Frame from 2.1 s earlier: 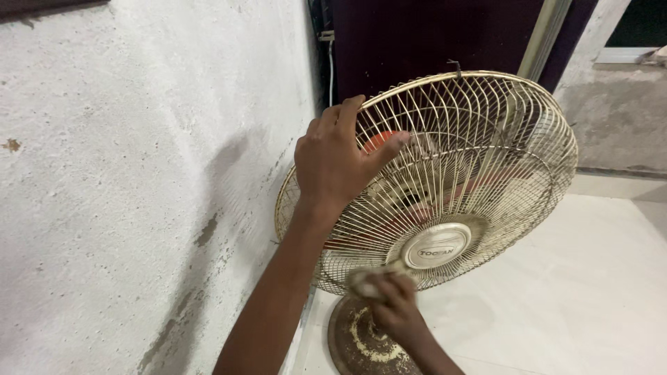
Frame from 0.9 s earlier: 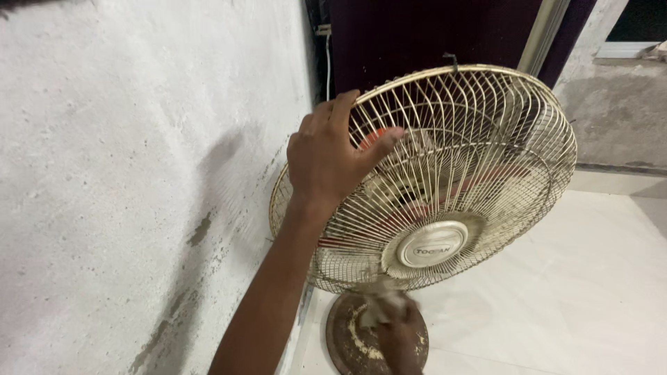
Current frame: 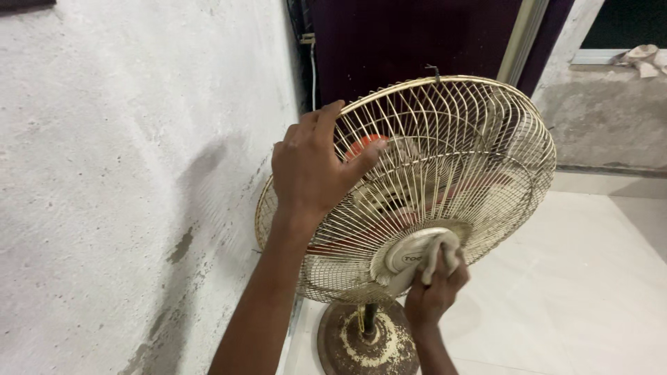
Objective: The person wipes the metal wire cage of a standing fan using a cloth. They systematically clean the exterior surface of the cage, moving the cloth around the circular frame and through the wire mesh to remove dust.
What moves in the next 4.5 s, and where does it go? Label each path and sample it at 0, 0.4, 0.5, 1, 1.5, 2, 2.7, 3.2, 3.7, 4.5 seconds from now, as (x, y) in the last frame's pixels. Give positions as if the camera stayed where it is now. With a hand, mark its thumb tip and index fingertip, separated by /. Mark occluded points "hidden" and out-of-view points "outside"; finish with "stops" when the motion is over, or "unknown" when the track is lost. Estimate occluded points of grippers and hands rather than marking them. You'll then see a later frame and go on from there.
beige cleaning cloth: (434, 257) (392, 257) (392, 260) (384, 269) (472, 238) (372, 258) (474, 224) (421, 230) (466, 246) (419, 285)
right hand: (425, 261)/(439, 247) (383, 250)/(394, 248) (384, 251)/(395, 249) (374, 261)/(386, 257) (464, 234)/(473, 235) (360, 262)/(369, 255) (451, 231)/(472, 216) (402, 222)/(417, 219) (457, 245)/(466, 238) (410, 285)/(422, 277)

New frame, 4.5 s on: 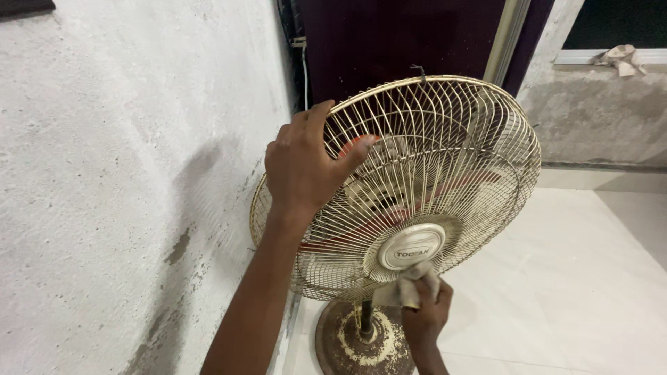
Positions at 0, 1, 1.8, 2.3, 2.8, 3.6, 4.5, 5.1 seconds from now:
beige cleaning cloth: (413, 283) (450, 225) (415, 220) (418, 200) (413, 208) (458, 185) (445, 217) (456, 213)
right hand: (404, 284)/(415, 276) (441, 219)/(456, 215) (407, 217)/(418, 208) (404, 192)/(417, 183) (404, 214)/(406, 198) (445, 182)/(466, 165) (435, 215)/(453, 200) (445, 214)/(471, 197)

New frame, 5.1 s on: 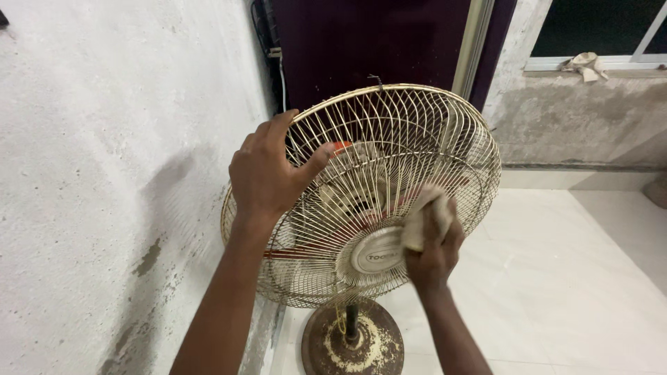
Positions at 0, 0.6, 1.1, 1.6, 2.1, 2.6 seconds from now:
beige cleaning cloth: (426, 215) (432, 219) (431, 249) (467, 233) (416, 256) (370, 273)
right hand: (417, 215)/(439, 198) (419, 221)/(444, 206) (419, 247)/(439, 234) (450, 244)/(477, 224) (406, 262)/(419, 245) (357, 265)/(363, 258)

